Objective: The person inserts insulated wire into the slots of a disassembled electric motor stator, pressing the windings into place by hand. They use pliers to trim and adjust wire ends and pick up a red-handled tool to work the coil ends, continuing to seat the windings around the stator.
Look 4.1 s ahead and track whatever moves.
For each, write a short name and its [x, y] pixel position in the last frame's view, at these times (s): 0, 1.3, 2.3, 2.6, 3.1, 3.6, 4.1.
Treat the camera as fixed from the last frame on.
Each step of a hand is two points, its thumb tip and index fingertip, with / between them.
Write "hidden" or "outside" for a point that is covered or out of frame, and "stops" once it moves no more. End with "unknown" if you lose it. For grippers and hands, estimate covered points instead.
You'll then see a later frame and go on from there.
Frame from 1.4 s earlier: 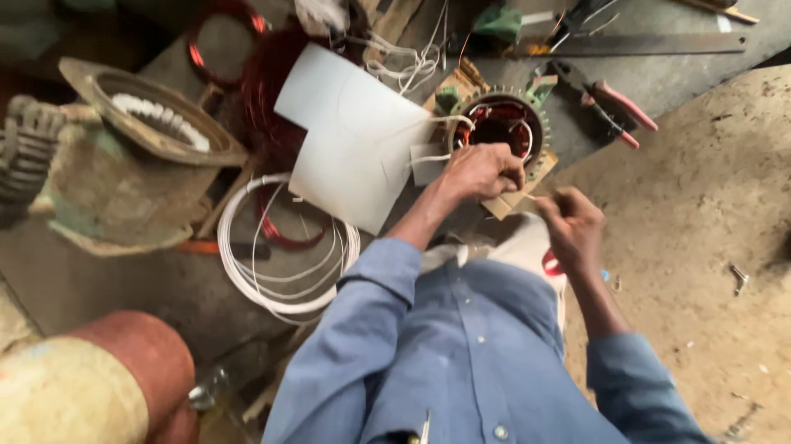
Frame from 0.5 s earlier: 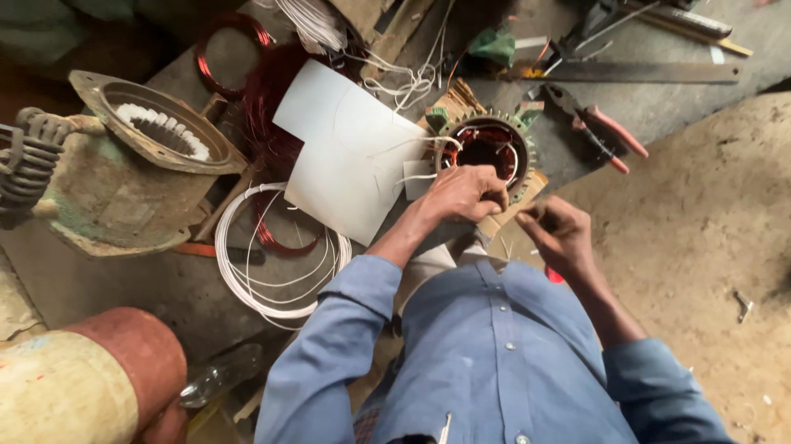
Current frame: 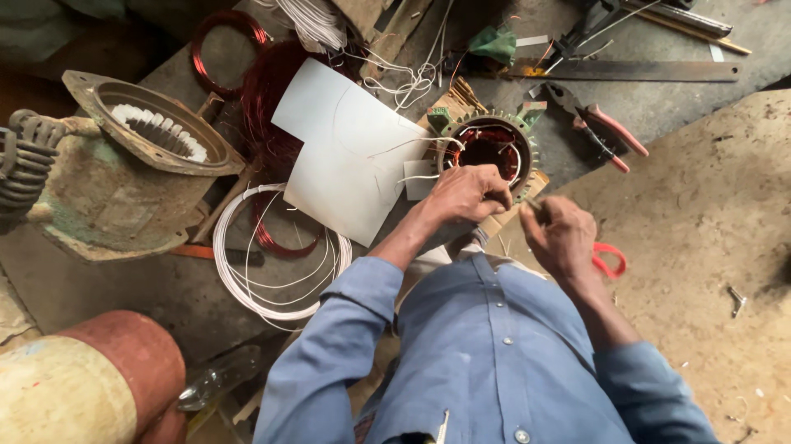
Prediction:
red-handled scissors: [596, 253] [557, 238] [608, 179] [538, 272] [502, 264] [619, 177] [615, 228]
right hand: [523, 209]/[535, 215] [508, 220]/[524, 222] [522, 222]/[547, 214] [529, 216]/[532, 222] [520, 211]/[519, 228] [528, 218]/[546, 211] [536, 231]/[549, 215]

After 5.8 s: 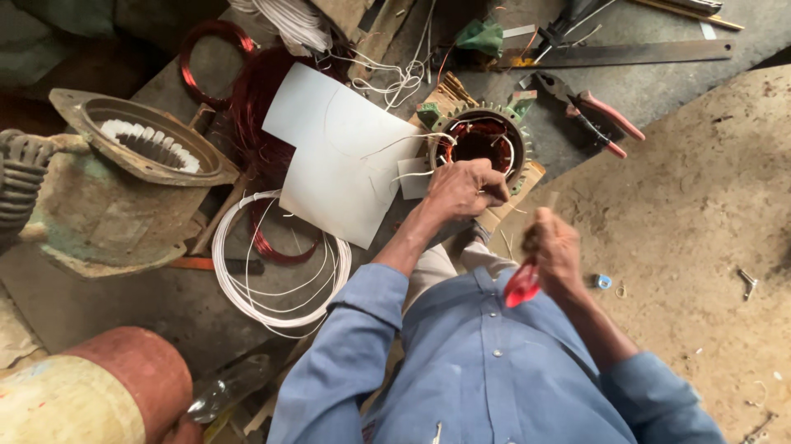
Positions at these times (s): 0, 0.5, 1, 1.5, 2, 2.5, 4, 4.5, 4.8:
red-handled scissors: [528, 271] [617, 172] [578, 216] [535, 210] [560, 249] [499, 261] [621, 232] [542, 272] [503, 270]
right hand: [531, 209]/[525, 227] [514, 220]/[541, 201] [521, 219]/[530, 203] [509, 204]/[520, 206] [529, 204]/[530, 210] [505, 198]/[494, 215] [543, 236]/[542, 207] [516, 228]/[518, 204] [502, 227]/[509, 205]

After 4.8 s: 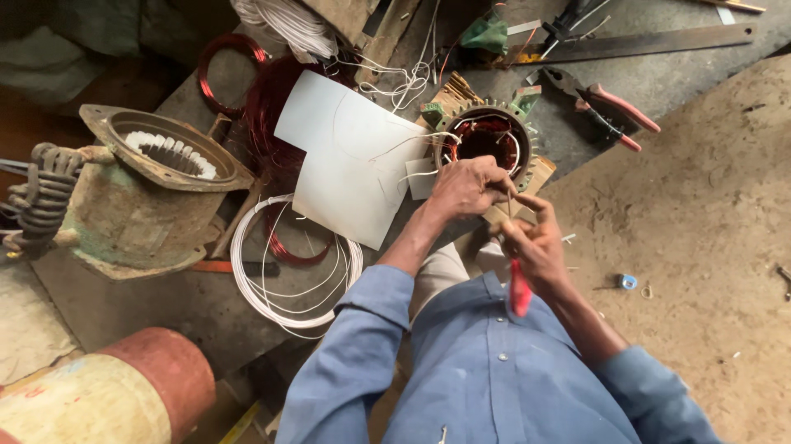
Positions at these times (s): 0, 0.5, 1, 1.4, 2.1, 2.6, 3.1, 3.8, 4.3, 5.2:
red-handled scissors: [517, 269] [519, 268] [580, 224] [621, 152] [560, 197] [600, 230] [547, 274] [514, 268] [629, 171] [587, 277]
right hand: [514, 225]/[521, 202] [518, 209]/[524, 201] [522, 208]/[538, 206] [527, 208]/[548, 197] [539, 201]/[548, 194] [528, 193]/[544, 198] [541, 217]/[534, 220] [531, 196]/[525, 220] [531, 214]/[558, 201] [535, 232]/[537, 200]

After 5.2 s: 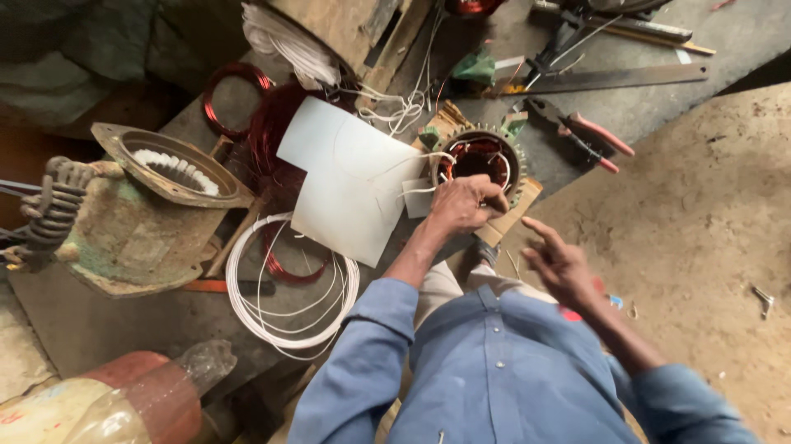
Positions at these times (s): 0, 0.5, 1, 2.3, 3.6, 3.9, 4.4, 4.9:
red-handled scissors: [576, 291] [525, 308] [489, 301] [503, 295] [606, 197] [618, 253] [502, 300] [489, 301]
left hand: [498, 215]/[502, 208] [481, 215]/[487, 206] [476, 210]/[487, 203] [495, 213]/[500, 206] [495, 216]/[498, 210] [495, 217]/[500, 210] [491, 216]/[494, 210] [492, 217]/[493, 210]
right hand: [525, 249]/[527, 219] [497, 245]/[503, 218] [483, 241]/[492, 217] [502, 235]/[516, 221] [512, 230]/[528, 215] [528, 246]/[534, 232] [499, 246]/[507, 227] [512, 248]/[517, 238]

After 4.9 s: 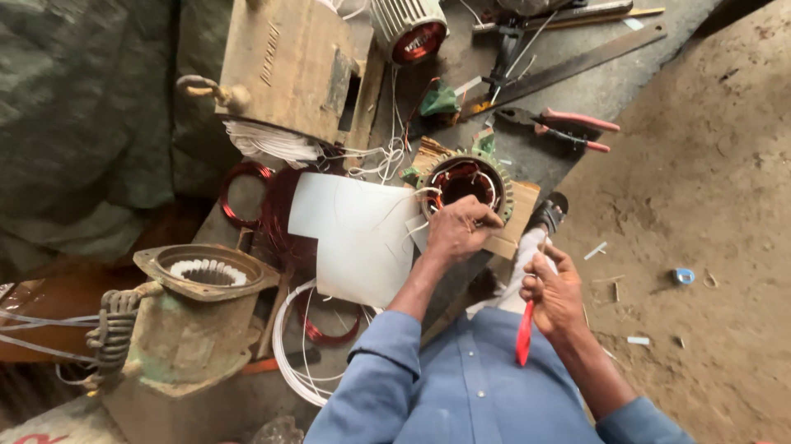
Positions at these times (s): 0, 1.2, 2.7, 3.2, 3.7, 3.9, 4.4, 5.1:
red-handled scissors: [528, 314] [577, 200] [547, 298] [582, 265] [554, 318] [541, 307] [581, 248] [580, 163]
right hand: [533, 255]/[536, 242] [511, 246]/[519, 230] [522, 246]/[524, 237] [516, 227]/[527, 231] [560, 258]/[545, 259] [532, 250]/[528, 249] [520, 243]/[537, 237] [521, 239]/[526, 221]

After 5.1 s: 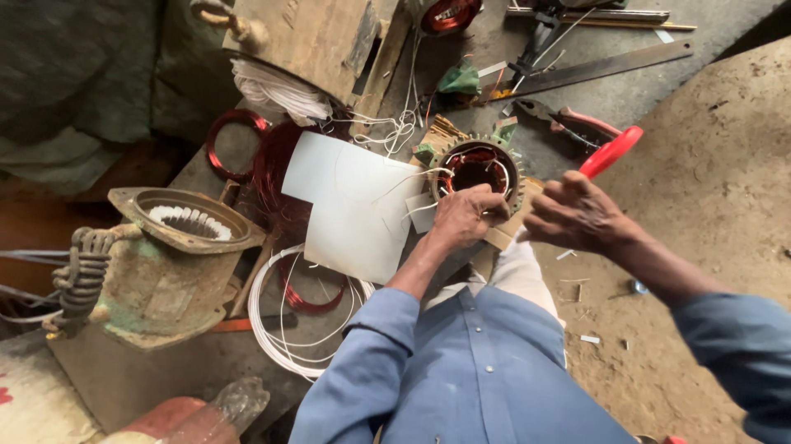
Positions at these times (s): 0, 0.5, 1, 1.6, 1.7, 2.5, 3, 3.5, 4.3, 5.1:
red-handled scissors: [592, 168] [602, 277] [534, 301] [516, 314] [526, 311] [582, 218] [588, 209] [546, 334] [602, 307] [573, 192]
left hand: [504, 220]/[504, 215] [502, 220]/[505, 215] [496, 221]/[499, 214] [496, 220]/[498, 217] [496, 220]/[499, 216] [497, 225]/[500, 219] [497, 224]/[498, 219] [473, 212]/[472, 211] [493, 209]/[497, 198] [503, 189]/[507, 181]
right hand: [520, 234]/[529, 217] [536, 256]/[536, 228] [508, 258]/[514, 226] [528, 259]/[526, 240] [535, 258]/[535, 240] [508, 244]/[531, 231] [517, 245]/[538, 235] [566, 293]/[544, 288] [598, 271]/[592, 257] [511, 189]/[520, 186]

